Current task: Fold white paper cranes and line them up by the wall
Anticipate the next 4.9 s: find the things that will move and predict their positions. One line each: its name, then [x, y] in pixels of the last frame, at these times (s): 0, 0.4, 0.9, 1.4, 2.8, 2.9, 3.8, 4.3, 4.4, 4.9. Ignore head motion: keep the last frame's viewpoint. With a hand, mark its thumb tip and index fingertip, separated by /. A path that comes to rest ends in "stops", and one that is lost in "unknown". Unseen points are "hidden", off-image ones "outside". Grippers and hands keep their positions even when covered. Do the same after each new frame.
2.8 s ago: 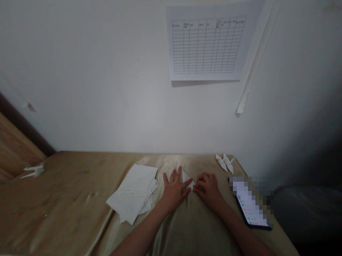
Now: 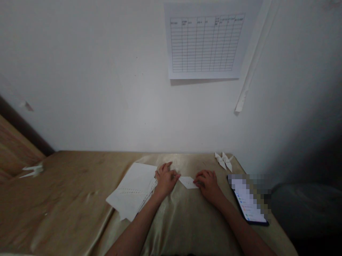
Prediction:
left hand: [178, 175]/[177, 177] [179, 174]/[178, 178] [178, 174]/[177, 178] [177, 176]/[176, 179] [176, 175]/[175, 175] [176, 176]/[175, 174] [174, 175]/[174, 176] [184, 185]/[187, 174] [187, 188]/[191, 177] [192, 190]/[185, 176]

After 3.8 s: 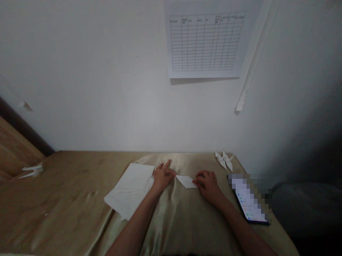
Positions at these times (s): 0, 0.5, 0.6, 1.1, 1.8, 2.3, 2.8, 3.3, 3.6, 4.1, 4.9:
left hand: [174, 175]/[174, 176] [184, 184]/[188, 174] [187, 188]/[191, 177] [192, 190]/[186, 175] [183, 183]/[183, 173] [179, 180]/[175, 167] [195, 190]/[194, 175] [193, 189]/[188, 173] [184, 181]/[182, 169] [180, 177]/[176, 165] [182, 174]/[183, 173]

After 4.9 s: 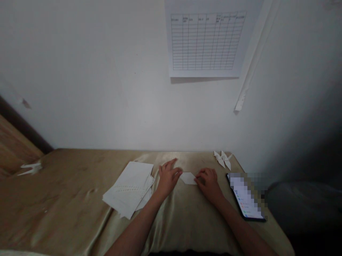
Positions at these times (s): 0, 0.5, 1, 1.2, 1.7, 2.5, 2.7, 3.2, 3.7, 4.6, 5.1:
left hand: [181, 173]/[182, 171] [187, 181]/[191, 170] [188, 184]/[190, 178] [185, 182]/[188, 180] [188, 184]/[187, 183] [187, 189]/[190, 187] [189, 192]/[189, 189] [190, 190]/[190, 190] [186, 187]/[189, 186] [186, 188]/[187, 187] [189, 190]/[188, 187]
right hand: [197, 178]/[197, 178] [198, 179]/[195, 180] [199, 182]/[191, 176] [200, 185]/[191, 174] [197, 187]/[189, 176] [198, 184]/[193, 184] [198, 185]/[192, 184] [198, 183]/[193, 184] [200, 183]/[193, 183] [199, 183]/[193, 183] [197, 185]/[193, 183]

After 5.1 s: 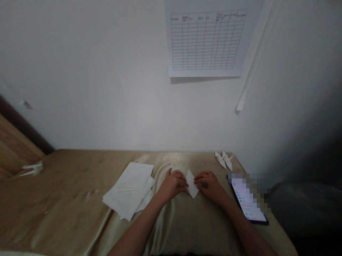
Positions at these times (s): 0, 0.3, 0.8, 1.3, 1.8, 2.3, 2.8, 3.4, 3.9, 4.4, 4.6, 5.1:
left hand: [189, 191]/[189, 187] [189, 189]/[189, 187] [188, 186]/[188, 187] [190, 195]/[189, 187] [191, 194]/[190, 185] [189, 186]/[190, 182] [188, 183]/[189, 182] [188, 181]/[189, 180] [188, 179]/[189, 178] stops
right hand: [198, 186]/[193, 184] [196, 196]/[193, 188] [197, 190]/[194, 191] [196, 191]/[195, 190] [197, 183]/[196, 183] [198, 182]/[196, 181] [197, 182]/[195, 182] [196, 179]/[196, 179] stops

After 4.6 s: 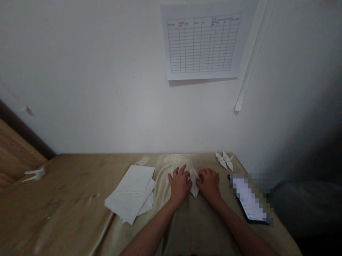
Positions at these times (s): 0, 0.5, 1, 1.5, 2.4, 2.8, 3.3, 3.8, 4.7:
left hand: [189, 181]/[190, 177] [190, 181]/[190, 179] [189, 181]/[190, 178] [188, 181]/[189, 177] [189, 183]/[189, 178] [196, 194]/[190, 177] [196, 200]/[191, 175] [195, 200]/[190, 179] [194, 181]/[191, 177]

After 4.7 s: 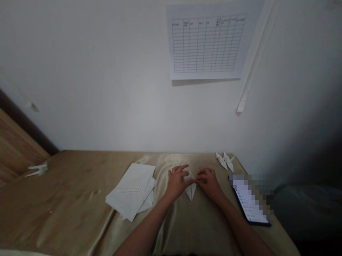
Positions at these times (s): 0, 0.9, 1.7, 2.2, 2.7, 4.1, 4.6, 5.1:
white folded origami paper: [190, 186] [189, 188] [188, 187] [188, 187] [190, 184] [189, 188] [189, 187] [194, 180]
left hand: [194, 181]/[191, 177] [192, 178]/[191, 177] [188, 173]/[189, 172] [188, 172]/[189, 170] [186, 172]/[186, 173] [190, 175]/[189, 174] [190, 174]/[191, 174] [187, 179]/[189, 176]
right hand: [196, 180]/[195, 182] [195, 182]/[194, 182] [195, 183]/[194, 184] [195, 183]/[194, 184] [196, 179]/[195, 180] [194, 183]/[194, 184] [195, 183]/[194, 183] [201, 175]/[199, 176]

